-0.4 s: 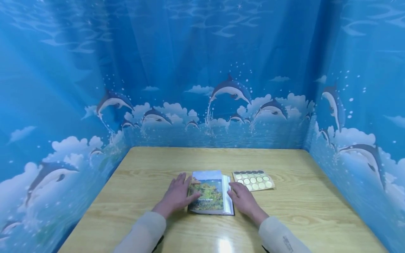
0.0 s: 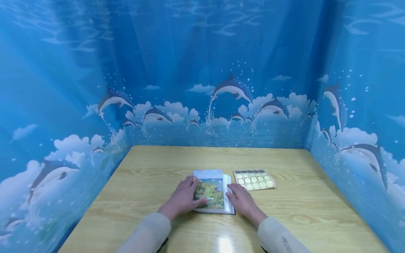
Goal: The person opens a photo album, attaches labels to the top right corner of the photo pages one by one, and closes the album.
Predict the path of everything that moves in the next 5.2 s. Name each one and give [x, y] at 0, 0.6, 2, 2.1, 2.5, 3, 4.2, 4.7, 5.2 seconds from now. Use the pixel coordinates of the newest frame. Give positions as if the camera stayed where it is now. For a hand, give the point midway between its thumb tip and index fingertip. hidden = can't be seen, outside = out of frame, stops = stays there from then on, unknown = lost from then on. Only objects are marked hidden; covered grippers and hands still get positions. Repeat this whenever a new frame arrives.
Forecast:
photo album: [211, 192] [211, 192] [211, 191] [211, 191] [210, 191] [206, 190] [195, 191] stops
left hand: [202, 190] [209, 197] [206, 195] [206, 195] [200, 192] [184, 187] [159, 205] [174, 195] [200, 197]

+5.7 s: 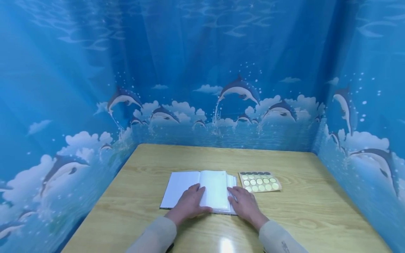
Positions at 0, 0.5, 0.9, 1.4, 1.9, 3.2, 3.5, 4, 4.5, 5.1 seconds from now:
photo album: [199, 191] [199, 191] [199, 191] [199, 191] [199, 191] [199, 191] [199, 191] [199, 191] [202, 193] [213, 198]
left hand: [207, 199] [207, 196] [206, 197] [203, 194] [187, 190] [165, 197] [166, 200] [175, 197] [199, 200] [211, 205]

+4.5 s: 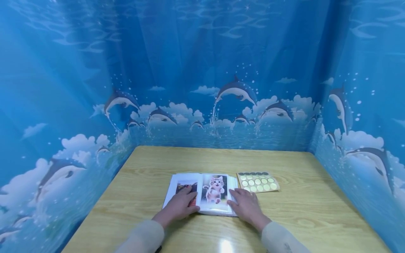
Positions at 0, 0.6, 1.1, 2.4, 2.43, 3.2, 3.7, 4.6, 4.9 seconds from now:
photo album: [201, 194] [211, 199] [218, 203] stops
sheet of round labels: [258, 183] [258, 183] [258, 183] [266, 184] [266, 184] [267, 185] [268, 180] [253, 179] [248, 181]
left hand: [197, 201] [209, 206] [217, 212] [243, 183] [244, 183] [248, 186] [242, 180] [227, 172] [228, 180]
right hand: [228, 195] [241, 201] [248, 205] [283, 176] [283, 176] [284, 176] [287, 171] [269, 167] [264, 167]

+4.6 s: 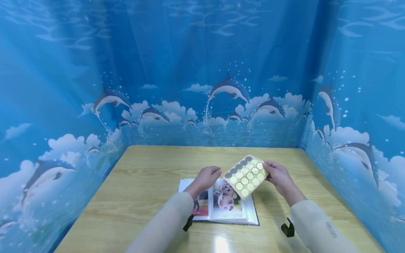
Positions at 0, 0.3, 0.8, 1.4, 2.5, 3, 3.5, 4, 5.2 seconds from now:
sheet of round labels: [246, 176] [242, 178] [242, 181] [233, 176] [223, 175] [221, 175] [229, 173] [233, 183] [262, 199]
round gray label sticker: hidden hidden hidden hidden hidden [227, 185] [230, 185] [246, 178] [254, 177]
left hand: [221, 170] [222, 178] [226, 186] [226, 188] [226, 186] [226, 188] [227, 184] [223, 189] [252, 202]
right hand: [262, 164] [257, 164] [256, 164] [253, 166] [225, 189] [227, 188] [232, 185] [246, 179] [254, 177]

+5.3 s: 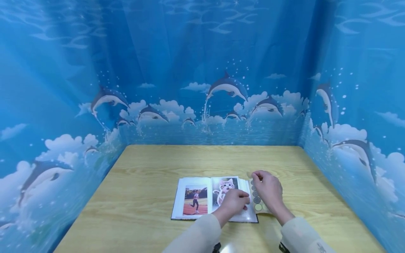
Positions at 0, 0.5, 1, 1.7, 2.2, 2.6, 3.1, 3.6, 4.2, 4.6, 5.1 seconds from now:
round gray label sticker: [252, 175] [244, 178] [240, 180] [227, 179] [214, 177] [211, 176] [207, 177] [204, 181] [204, 184] stops
left hand: [249, 198] [233, 191] [212, 186] [189, 198] [189, 203] stops
right hand: [253, 176] [247, 178] [242, 180] [228, 180] [217, 177] [212, 177] [208, 177] [205, 181] [201, 188] [199, 192] [199, 191]

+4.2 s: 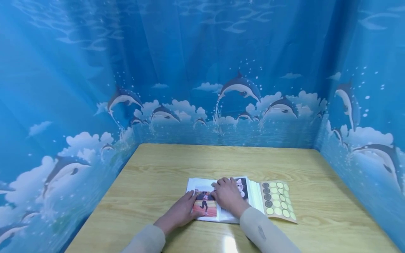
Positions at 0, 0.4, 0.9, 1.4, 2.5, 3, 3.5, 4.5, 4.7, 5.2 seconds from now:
left hand: [199, 205] [199, 205] [199, 204] [199, 205] [199, 205] [199, 205] [199, 205] [197, 199] [201, 197] [211, 192]

